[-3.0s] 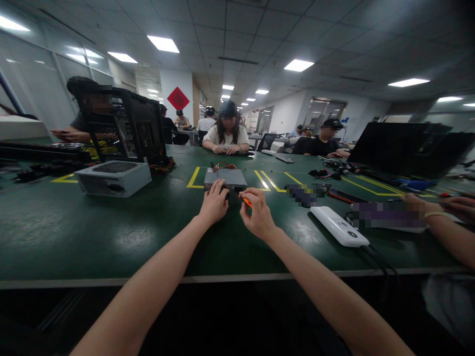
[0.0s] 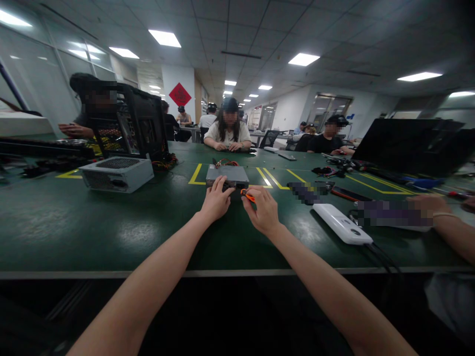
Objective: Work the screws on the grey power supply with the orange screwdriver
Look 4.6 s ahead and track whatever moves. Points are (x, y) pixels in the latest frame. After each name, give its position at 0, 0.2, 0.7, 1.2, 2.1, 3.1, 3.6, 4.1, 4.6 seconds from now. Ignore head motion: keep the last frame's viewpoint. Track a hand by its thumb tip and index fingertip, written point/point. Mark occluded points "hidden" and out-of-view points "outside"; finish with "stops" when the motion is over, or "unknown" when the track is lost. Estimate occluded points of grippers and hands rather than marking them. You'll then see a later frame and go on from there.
orange and black screwdriver: (249, 197) (251, 200) (247, 209) (248, 210) (248, 213) (247, 210) (252, 204) (247, 197) (249, 197)
right hand: (246, 201)/(244, 195) (246, 202)/(245, 193) (242, 209)/(241, 206) (238, 208)/(244, 210) (237, 210)/(241, 211) (237, 209)/(240, 207) (242, 202)/(246, 202) (245, 201)/(242, 194) (247, 201)/(245, 194)

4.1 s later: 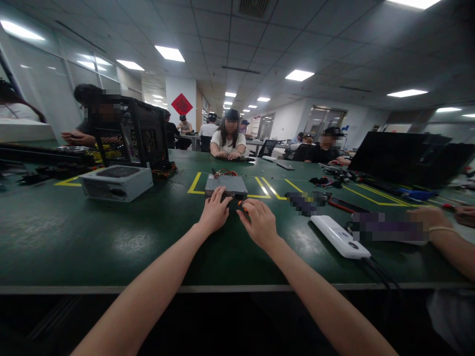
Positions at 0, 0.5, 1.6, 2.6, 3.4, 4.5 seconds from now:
orange and black screwdriver: (245, 209) (247, 209) (249, 208) (250, 209) (251, 209) (236, 214)
right hand: (243, 212)/(240, 206) (245, 212)/(243, 206) (247, 209)/(245, 203) (244, 210)/(248, 202) (246, 210)/(249, 202) (232, 213)/(233, 206)

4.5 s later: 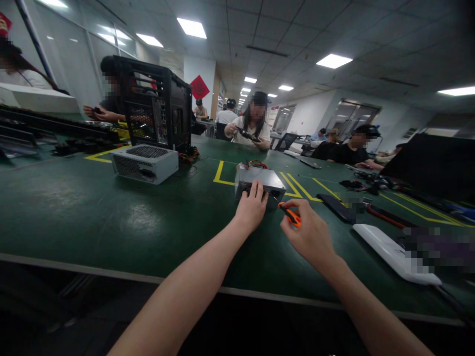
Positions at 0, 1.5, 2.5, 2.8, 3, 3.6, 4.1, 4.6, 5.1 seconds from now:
orange and black screwdriver: (292, 216) (303, 213) (300, 228) (297, 228) (303, 224) (297, 228) (298, 229) (302, 225) (298, 227)
right hand: (285, 214)/(286, 205) (295, 209)/(295, 201) (293, 224)/(290, 219) (289, 228)/(286, 221) (293, 223)/(291, 213) (291, 228)/(288, 222) (292, 227)/(289, 221) (293, 224)/(292, 214) (292, 227)/(290, 220)

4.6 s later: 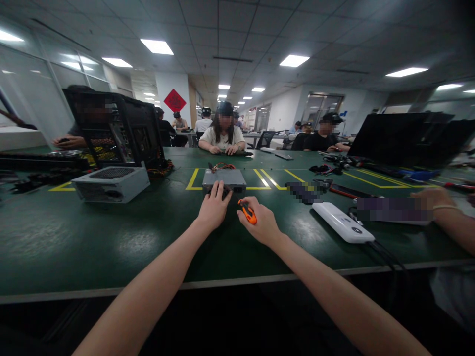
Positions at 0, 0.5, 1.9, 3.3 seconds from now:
left hand: (224, 204)/(232, 191) (224, 204)/(232, 192) (224, 204)/(232, 191) (134, 198)/(139, 197)

